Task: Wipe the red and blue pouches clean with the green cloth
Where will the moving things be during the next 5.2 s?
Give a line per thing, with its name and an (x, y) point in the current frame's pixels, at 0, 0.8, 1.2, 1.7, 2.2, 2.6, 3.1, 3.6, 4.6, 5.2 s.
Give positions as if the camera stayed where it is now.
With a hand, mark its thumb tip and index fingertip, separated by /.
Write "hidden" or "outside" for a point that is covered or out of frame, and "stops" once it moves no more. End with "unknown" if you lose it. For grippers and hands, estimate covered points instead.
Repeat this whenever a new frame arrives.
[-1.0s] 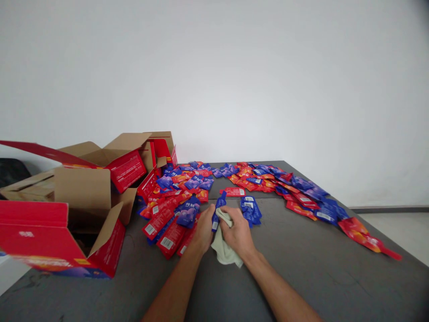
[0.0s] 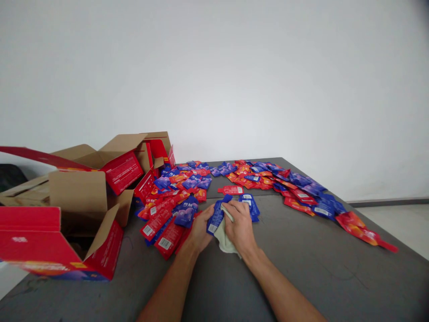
green cloth: (225, 237) (228, 241) (224, 251) (218, 253) (230, 245) (238, 239) (238, 240) (236, 241) (226, 242) (228, 253)
blue pouch: (217, 217) (217, 221) (217, 204) (187, 216) (158, 228) stops
red pouch: (231, 190) (231, 190) (231, 190) (231, 190) (231, 190) (231, 190) (233, 193) (228, 206) (218, 219) (216, 209)
left hand: (215, 208)/(220, 205) (219, 211)/(224, 210) (217, 212)/(219, 200) (176, 217)/(180, 205) (210, 211)/(213, 202) (234, 200)/(235, 190) (238, 202)/(233, 193) (223, 214)/(225, 206) (222, 228)/(227, 205) (213, 224)/(214, 198)
right hand: (229, 213)/(220, 205) (228, 211)/(221, 207) (223, 221)/(214, 215) (216, 224)/(209, 219) (230, 216)/(226, 208) (244, 212)/(243, 205) (243, 211)/(244, 203) (238, 213)/(236, 203) (227, 213)/(219, 206) (221, 227)/(209, 225)

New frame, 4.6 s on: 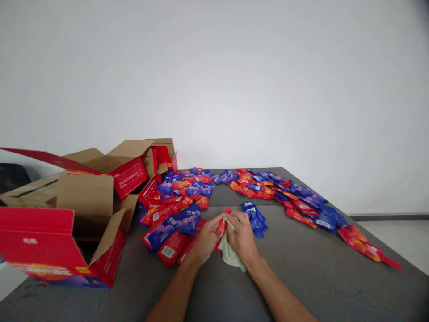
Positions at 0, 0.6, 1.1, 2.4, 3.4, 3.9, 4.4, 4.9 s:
green cloth: (229, 251) (232, 263) (232, 260) (225, 264) (222, 268) (222, 264) (244, 250) (243, 262)
red pouch: (221, 227) (219, 217) (220, 220) (216, 223) (210, 218) (180, 205) (178, 220) (178, 220)
blue pouch: (255, 220) (255, 220) (255, 220) (255, 220) (255, 220) (255, 220) (254, 215) (223, 223)
left hand: (226, 237)/(230, 214) (216, 233)/(217, 206) (219, 234)/(218, 206) (215, 215)/(217, 209) (210, 217)/(212, 204) (188, 215)/(193, 205) (216, 226)/(221, 216) (223, 227)/(220, 213)
right hand: (231, 222)/(223, 215) (224, 236)/(212, 234) (226, 230)/(218, 226) (216, 235)/(208, 231) (217, 237)/(206, 233) (219, 234)/(210, 228) (241, 219)/(241, 216) (232, 233)/(228, 231)

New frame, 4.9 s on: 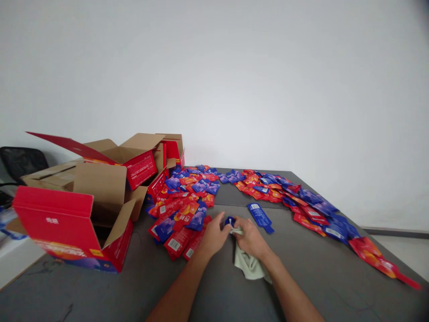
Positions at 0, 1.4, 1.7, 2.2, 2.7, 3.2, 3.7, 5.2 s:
green cloth: (249, 263) (233, 254) (243, 246) (238, 250) (233, 254) (236, 251) (232, 257) (252, 249)
blue pouch: (231, 222) (231, 218) (230, 222) (227, 216) (230, 212) (230, 217) (231, 215) (187, 209)
left hand: (230, 226)/(227, 212) (228, 232)/(233, 212) (230, 232)/(232, 213) (224, 215)/(222, 206) (226, 215)/(231, 212) (227, 223)/(229, 209) (228, 221)/(233, 210) (226, 227)/(229, 215)
right hand: (238, 233)/(235, 231) (233, 223)/(226, 219) (244, 215)/(241, 212) (239, 217)/(235, 212) (232, 223)/(227, 215) (239, 220)/(234, 215) (231, 228)/(222, 222) (252, 222)/(252, 220)

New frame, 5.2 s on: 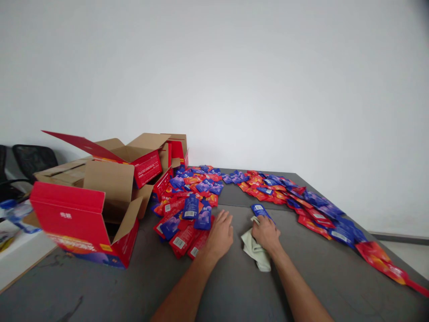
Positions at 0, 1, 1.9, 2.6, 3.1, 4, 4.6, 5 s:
green cloth: (255, 250) (245, 253) (239, 260) (241, 254) (238, 257) (254, 264) (256, 245) (256, 245)
blue pouch: (261, 213) (233, 214) (238, 211) (229, 211) (236, 212) (228, 212) (202, 195) (202, 203)
left hand: (230, 227)/(233, 215) (230, 216)/(233, 218) (231, 229)/(235, 209) (227, 219)/(224, 203) (231, 214)/(236, 210) (226, 213)/(229, 206) (202, 203)/(197, 194) (197, 209)/(196, 197)
right hand: (256, 223)/(255, 221) (241, 222)/(239, 215) (232, 229)/(222, 224) (239, 222)/(236, 215) (235, 225)/(228, 220) (245, 233)/(241, 227) (203, 231)/(198, 212) (209, 226)/(206, 214)

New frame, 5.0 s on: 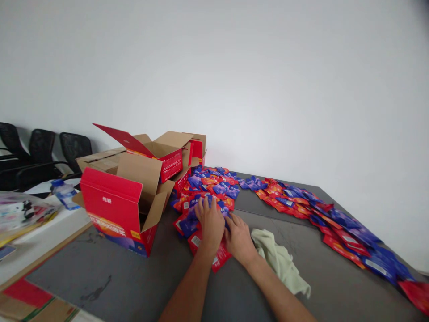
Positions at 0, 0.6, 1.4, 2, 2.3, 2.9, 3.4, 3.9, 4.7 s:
green cloth: (279, 259) (311, 293) (311, 311) (311, 311) (311, 311) (311, 311) (311, 311) (305, 308) (264, 261)
blue pouch: (220, 206) (222, 218) stops
bunch of blue pouches: (252, 183) (252, 183) (252, 183) (255, 182) (257, 184) (263, 195) (273, 218) (284, 242) (331, 233)
bunch of red and blue pouches: (271, 195) (271, 195) (271, 195) (278, 200) (279, 204) (288, 224) (298, 245) (308, 252) (308, 252)
left hand: (217, 211)/(216, 199) (262, 246)/(266, 231) (266, 202)/(264, 195) (265, 187)/(260, 182) (268, 191)/(265, 188) (272, 207)/(270, 201) (279, 234)/(276, 222) (286, 260)/(280, 237) (265, 232)/(265, 221)
right hand: (228, 230)/(224, 217) (283, 268)/(278, 256) (276, 202)/(274, 198) (272, 188)/(276, 185) (271, 191)/(273, 189) (275, 206)/(276, 205) (283, 232)/(283, 225) (297, 265)/(313, 262) (279, 242)/(272, 232)

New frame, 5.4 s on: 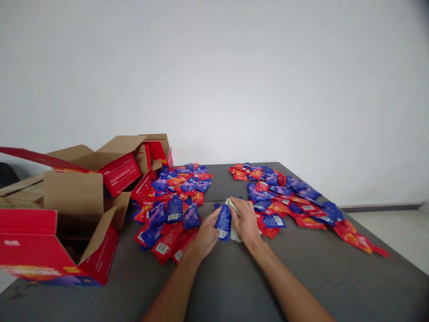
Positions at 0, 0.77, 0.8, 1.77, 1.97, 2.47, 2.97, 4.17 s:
green cloth: (234, 225) (230, 235) (230, 235) (225, 244) (226, 239) (226, 247) (241, 253) (235, 252)
blue pouch: (224, 223) (219, 217) (220, 218) (217, 220) (216, 220) (216, 218) (197, 205) (192, 213)
right hand: (232, 207)/(227, 200) (226, 220)/(217, 213) (227, 218)/(219, 211) (218, 226)/(215, 219) (222, 223)/(217, 216) (219, 227)/(211, 221) (227, 229)/(222, 223) (223, 229)/(215, 223)

